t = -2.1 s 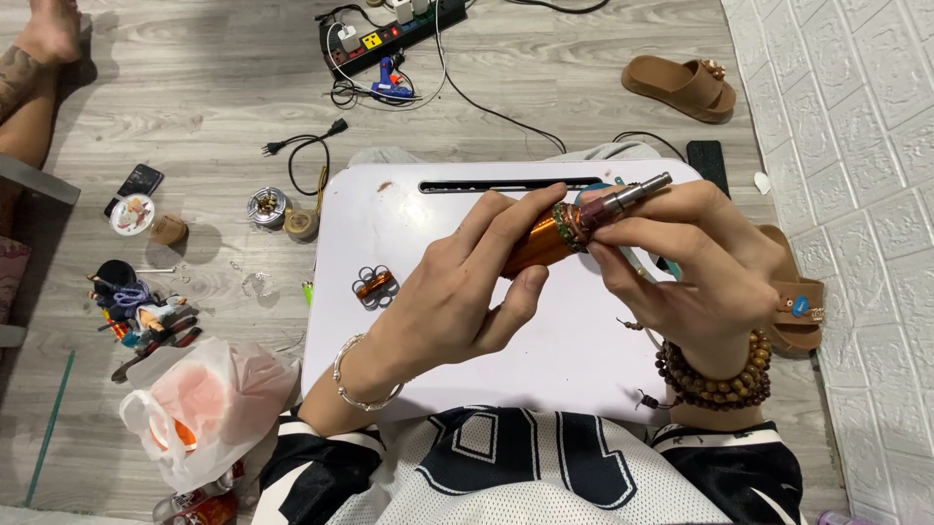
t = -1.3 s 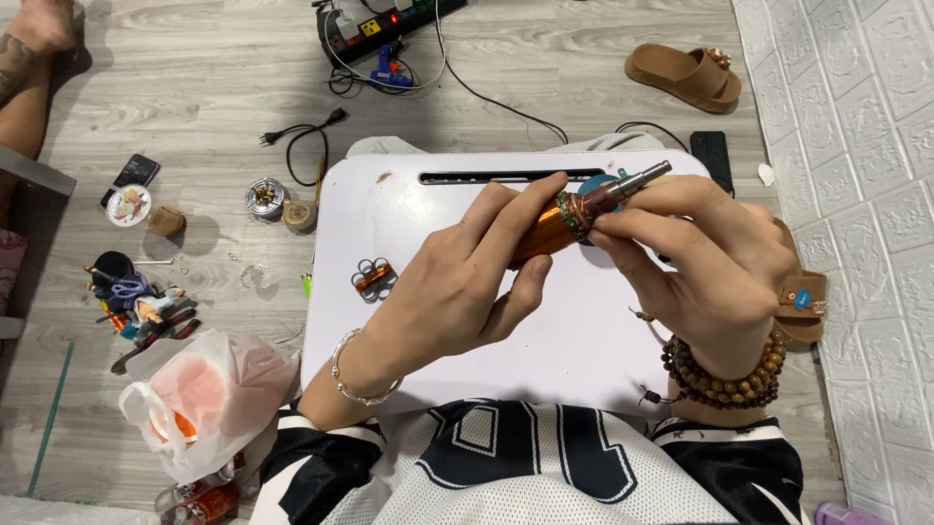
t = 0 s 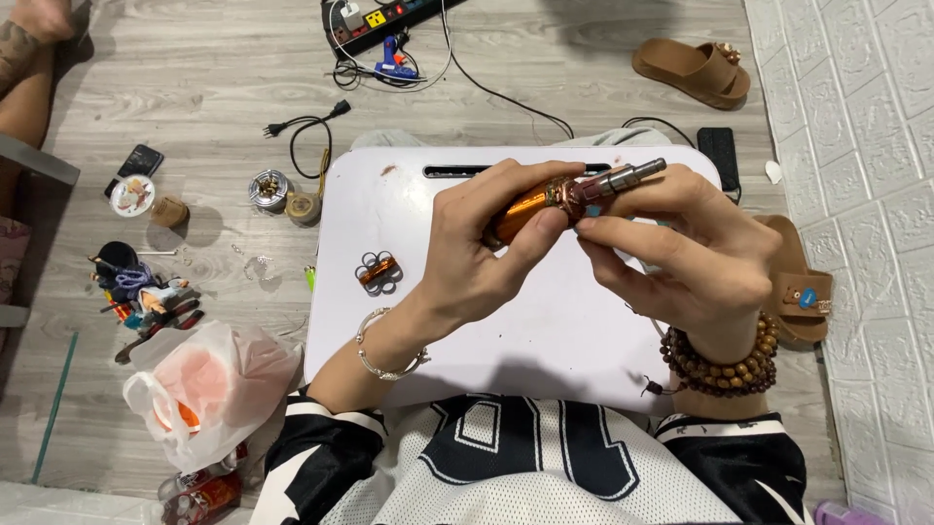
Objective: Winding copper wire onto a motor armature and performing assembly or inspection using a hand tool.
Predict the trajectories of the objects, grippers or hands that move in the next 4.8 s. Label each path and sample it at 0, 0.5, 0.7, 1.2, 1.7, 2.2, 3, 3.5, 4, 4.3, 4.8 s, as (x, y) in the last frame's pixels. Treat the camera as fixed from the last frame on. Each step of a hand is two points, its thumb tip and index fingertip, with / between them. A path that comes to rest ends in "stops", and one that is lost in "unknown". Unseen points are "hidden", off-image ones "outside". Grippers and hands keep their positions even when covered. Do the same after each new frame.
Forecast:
copper-wound motor armature with steel shaft: (562, 200) (568, 207) (568, 209) (571, 207) (569, 201) (555, 203) (544, 237) (530, 231) (532, 236) (534, 222) (544, 208)
thin copper wire strand: hidden hidden hidden hidden hidden (587, 240) (571, 223) (556, 218) (556, 217) (559, 207) (564, 192)
left hand: (562, 224)/(578, 172) (563, 232)/(575, 172) (567, 238)/(570, 174) (572, 237)/(569, 169) (570, 233)/(564, 164) (543, 222)/(556, 143) (547, 250)/(557, 151) (522, 256)/(524, 144) (526, 265)/(540, 160) (530, 254)/(549, 191) (549, 224)/(540, 168)
right hand: (579, 241)/(585, 231) (582, 239)/(599, 226) (584, 234)/(604, 220) (597, 213)/(598, 217) (619, 216)/(637, 206) (593, 260)/(616, 241) (651, 225)/(668, 210) (578, 258)/(570, 220) (598, 231)/(586, 212) (624, 191)/(613, 157) (576, 215)/(593, 195)

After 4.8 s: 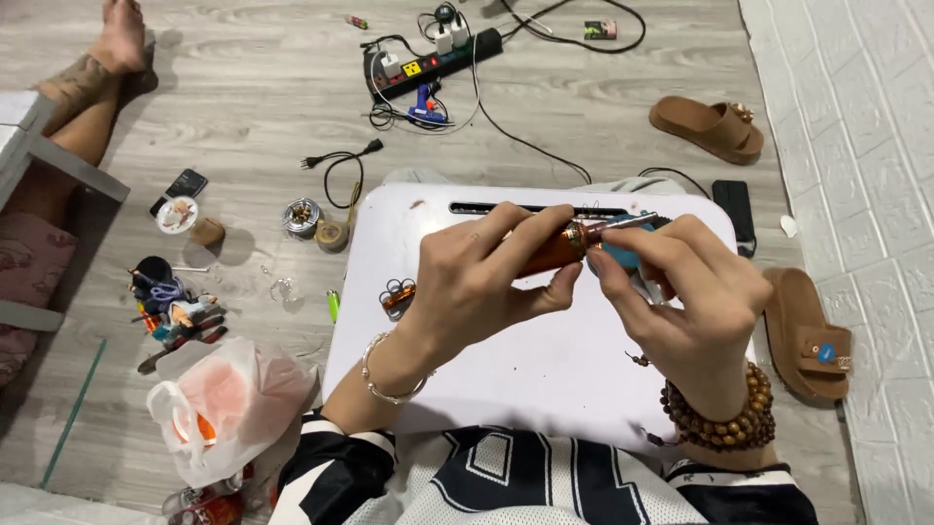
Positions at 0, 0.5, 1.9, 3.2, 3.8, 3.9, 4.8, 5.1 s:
copper-wound motor armature with steel shaft: (566, 242) (567, 240) (573, 242) (572, 237) (569, 228) (568, 229) (556, 267) (544, 232)
thin copper wire strand: (585, 228) (590, 215) (592, 215) hidden hidden hidden (604, 253) (601, 227)
left hand: (570, 257)/(564, 205) (575, 253)/(566, 204) (584, 254)/(578, 209) (580, 255)/(573, 208) (567, 242)/(580, 203) (569, 242)/(576, 200) (554, 288)/(570, 251) (545, 247)/(555, 223)
right hand: (595, 250)/(611, 233) (597, 249)/(604, 237) (595, 249)/(602, 236) (590, 253)/(593, 227) (590, 242)/(596, 226) (594, 241)/(601, 228) (703, 231)/(703, 226) (725, 259)/(725, 252)

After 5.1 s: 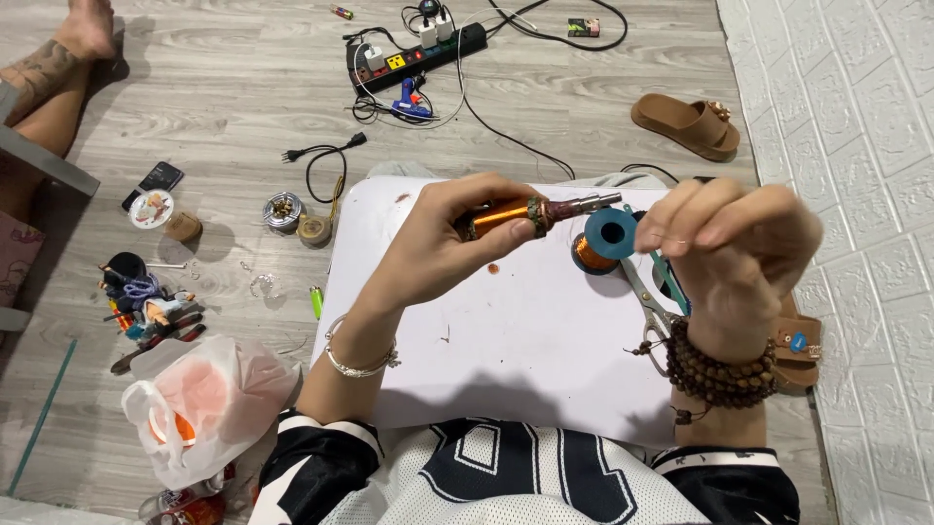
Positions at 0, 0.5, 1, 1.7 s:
copper-wound motor armature with steel shaft: (531, 217) (469, 243) (481, 292) (481, 293)
thin copper wire strand: (587, 213) (533, 249) (530, 309) (539, 323)
left hand: (533, 232)/(542, 209) (477, 250)/(481, 241) (489, 296)/(478, 288) (489, 296)/(470, 285)
right hand: (705, 240)/(705, 234) (617, 259)/(627, 235) (557, 312)/(547, 298) (592, 354)/(575, 345)

